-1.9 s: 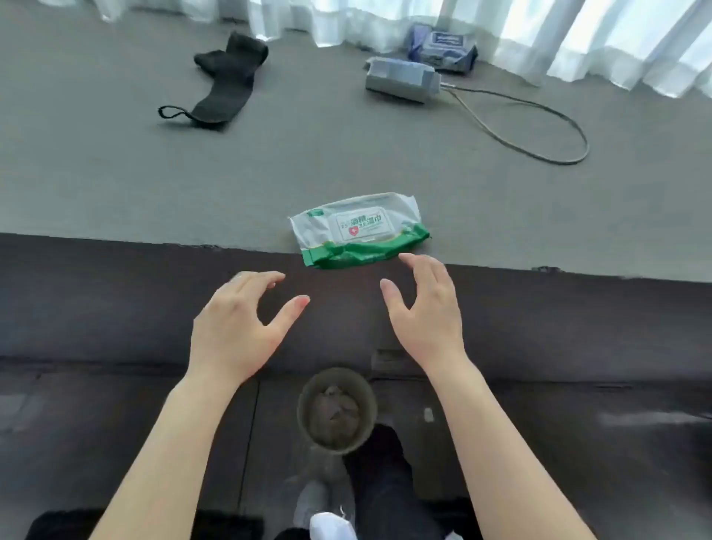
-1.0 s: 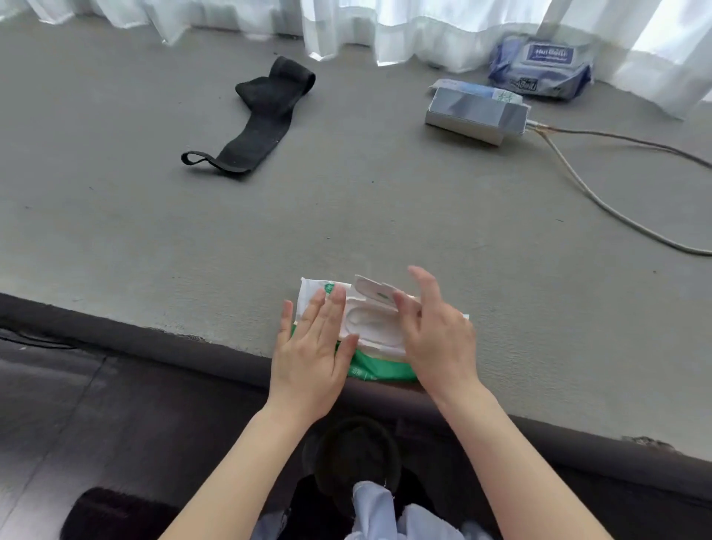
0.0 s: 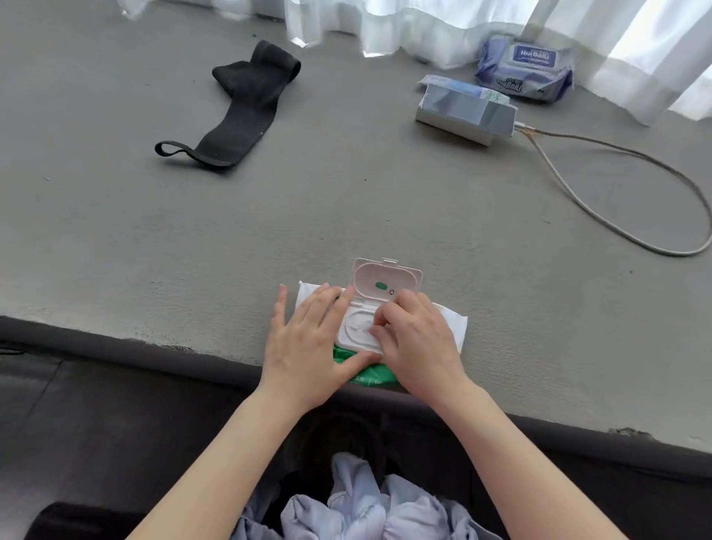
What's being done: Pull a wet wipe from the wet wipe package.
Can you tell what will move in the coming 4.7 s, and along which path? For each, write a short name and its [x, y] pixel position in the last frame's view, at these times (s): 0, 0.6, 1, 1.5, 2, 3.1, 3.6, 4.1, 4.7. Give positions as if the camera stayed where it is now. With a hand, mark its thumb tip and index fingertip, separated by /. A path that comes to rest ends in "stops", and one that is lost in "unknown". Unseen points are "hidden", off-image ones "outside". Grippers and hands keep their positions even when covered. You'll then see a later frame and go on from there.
white wet wipe: [365, 326] [397, 297] [453, 307] [409, 324] [435, 297] [405, 313] [425, 288] [474, 299] [423, 330]
left hand: [375, 346]/[344, 294] [378, 347]/[340, 299] [380, 345]/[343, 289] [378, 309]/[374, 305] [385, 349]/[368, 288] [387, 313]/[378, 295] [384, 345]/[360, 288] [370, 331]/[368, 319] [361, 324]/[360, 326]
right hand: [376, 328]/[382, 328] [437, 253]/[436, 261] [463, 240]/[462, 229] [377, 319]/[382, 309] [448, 229]/[447, 231] [377, 308]/[378, 306] [462, 240]/[457, 234] [501, 235]/[475, 235] [447, 283]/[425, 288]

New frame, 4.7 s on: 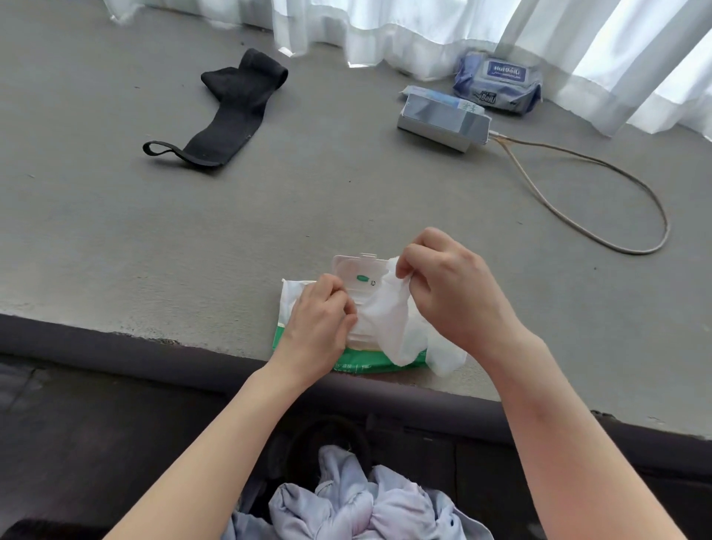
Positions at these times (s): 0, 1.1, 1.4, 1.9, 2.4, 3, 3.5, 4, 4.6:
green and white wet wipe package: [356, 328] [364, 307] [366, 313] stops
white wet wipe: [403, 317] [411, 303] [416, 269] [468, 243] [472, 246] [474, 241] [476, 273] [396, 303] [385, 301]
left hand: [346, 316]/[344, 318] [375, 267]/[355, 227] [362, 316]/[342, 245] [367, 317]/[370, 281] [359, 309]/[363, 297] [384, 356]/[364, 321] [366, 311]/[363, 304] [319, 297]/[333, 291] [349, 298]/[320, 247]
right hand: [425, 273]/[405, 278] [390, 255]/[393, 256] [426, 213]/[430, 212] [503, 185]/[509, 181] [509, 194]/[510, 191] [511, 187]/[511, 182] [471, 214]/[466, 218] [382, 253]/[370, 250] [336, 266]/[324, 256]

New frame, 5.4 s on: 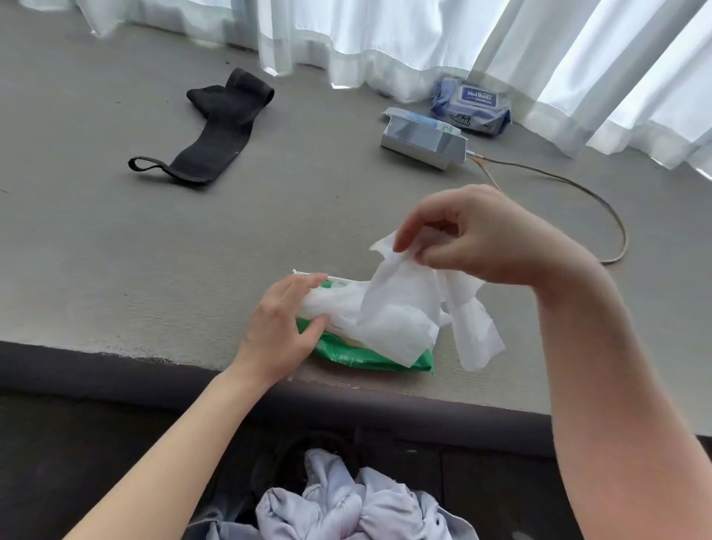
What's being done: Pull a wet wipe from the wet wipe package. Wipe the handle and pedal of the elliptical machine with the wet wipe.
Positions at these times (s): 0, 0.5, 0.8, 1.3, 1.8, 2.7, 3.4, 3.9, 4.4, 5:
white wet wipe: [406, 301] [388, 290] [426, 310] [422, 294] [434, 289] [135, 402] outside hidden hidden hidden
left hand: [322, 318]/[324, 280] [336, 330]/[335, 295] [359, 300]/[339, 249] [316, 329]/[334, 274] [367, 311]/[376, 302] [43, 494]/[72, 442] outside unknown
right hand: [420, 256]/[391, 254] [406, 276]/[374, 243] [434, 286]/[403, 260] [450, 249]/[430, 191] [470, 239]/[453, 187] [158, 265]/[128, 249] outside unknown

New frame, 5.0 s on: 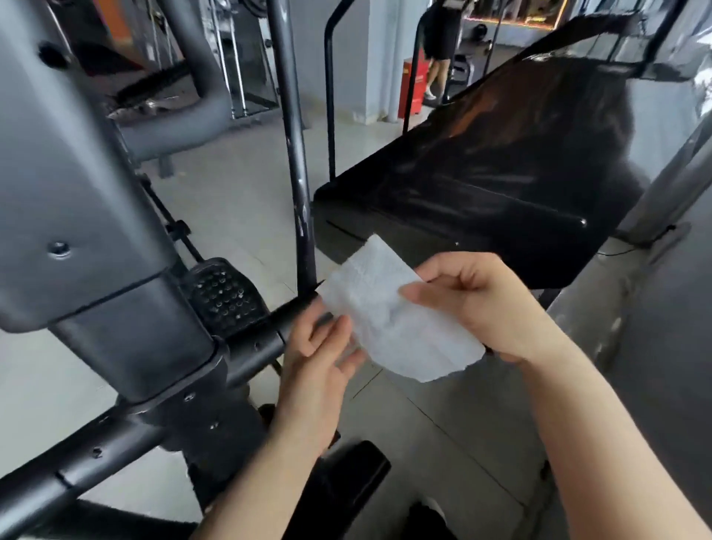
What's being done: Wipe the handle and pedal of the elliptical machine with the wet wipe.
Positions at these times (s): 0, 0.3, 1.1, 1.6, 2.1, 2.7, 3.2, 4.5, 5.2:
white wet wipe: [395, 312] [452, 267] [375, 224] [296, 153] outside outside outside outside outside
left hand: [360, 320]/[346, 287] [428, 271]/[417, 261] [345, 221]/[325, 202] [307, 169]/[311, 131] [310, 24]/outside [95, 21]/outside [94, 25]/outside [99, 20]/outside [102, 18]/outside
right hand: [404, 285]/[406, 296] [442, 232]/[453, 242] [378, 168]/[349, 175] [298, 123]/[258, 141] outside outside outside outside outside

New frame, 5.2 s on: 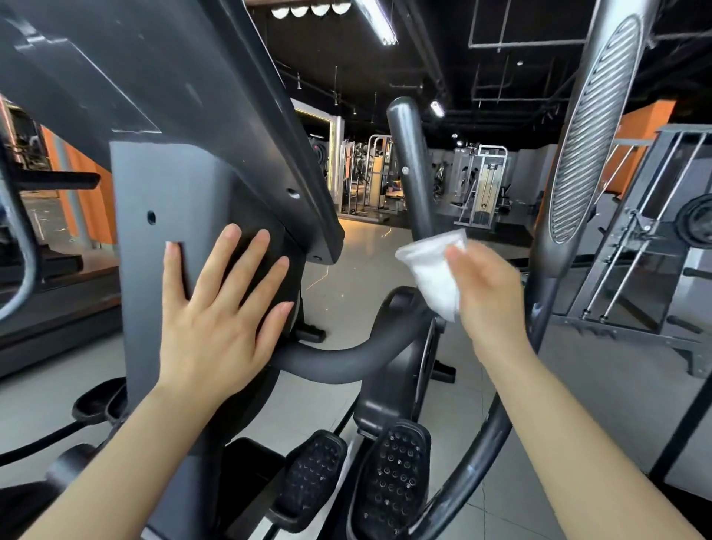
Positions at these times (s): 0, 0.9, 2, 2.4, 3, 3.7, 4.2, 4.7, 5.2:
white wet wipe: [434, 271] [418, 302] [383, 363] [324, 400] [343, 397] [361, 363] [290, 363] [429, 336] [381, 376]
left hand: [278, 289]/[269, 253] [258, 310]/[265, 270] [362, 357]/[362, 297] [316, 330]/[314, 344] [267, 382]/[262, 358] [226, 356]/[226, 314] [218, 360]/[224, 316] [217, 358]/[218, 314] [260, 371]/[263, 319]
right hand: [448, 245]/[421, 249] [444, 272]/[420, 279] [394, 298]/[374, 325] [340, 362]/[342, 369] [344, 374]/[336, 363] [392, 366]/[360, 371] [313, 369]/[307, 384] [457, 349]/[430, 325] [393, 385]/[372, 354]

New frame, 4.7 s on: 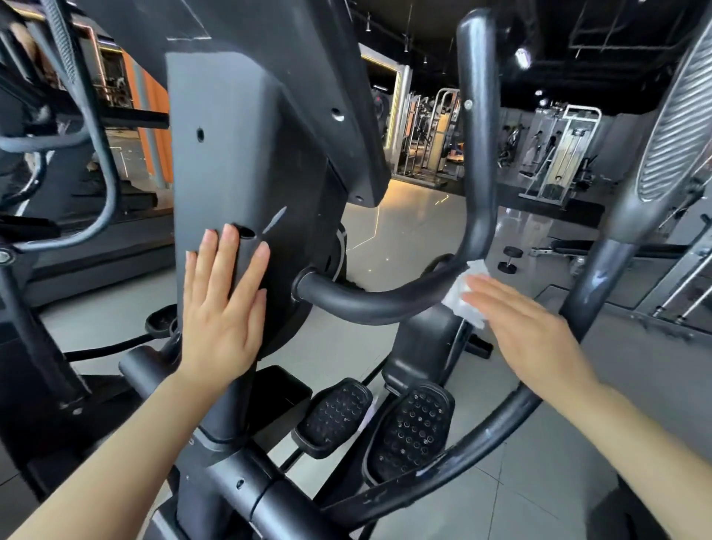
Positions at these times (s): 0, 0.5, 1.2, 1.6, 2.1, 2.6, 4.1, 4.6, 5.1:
white wet wipe: [467, 294] [408, 322] [481, 217] [430, 311] [409, 313] [291, 315] outside outside outside
left hand: [253, 281]/[257, 239] [291, 298]/[298, 249] [394, 259]/[398, 218] [385, 269]/[397, 229] [255, 305]/[250, 263] [252, 312]/[250, 264] [596, 124]/[663, 22] outside outside
right hand: [496, 312]/[471, 283] [419, 331]/[402, 298] [490, 235]/[478, 212] [444, 339]/[434, 297] [399, 343]/[413, 305] [295, 334]/[291, 306] outside outside outside

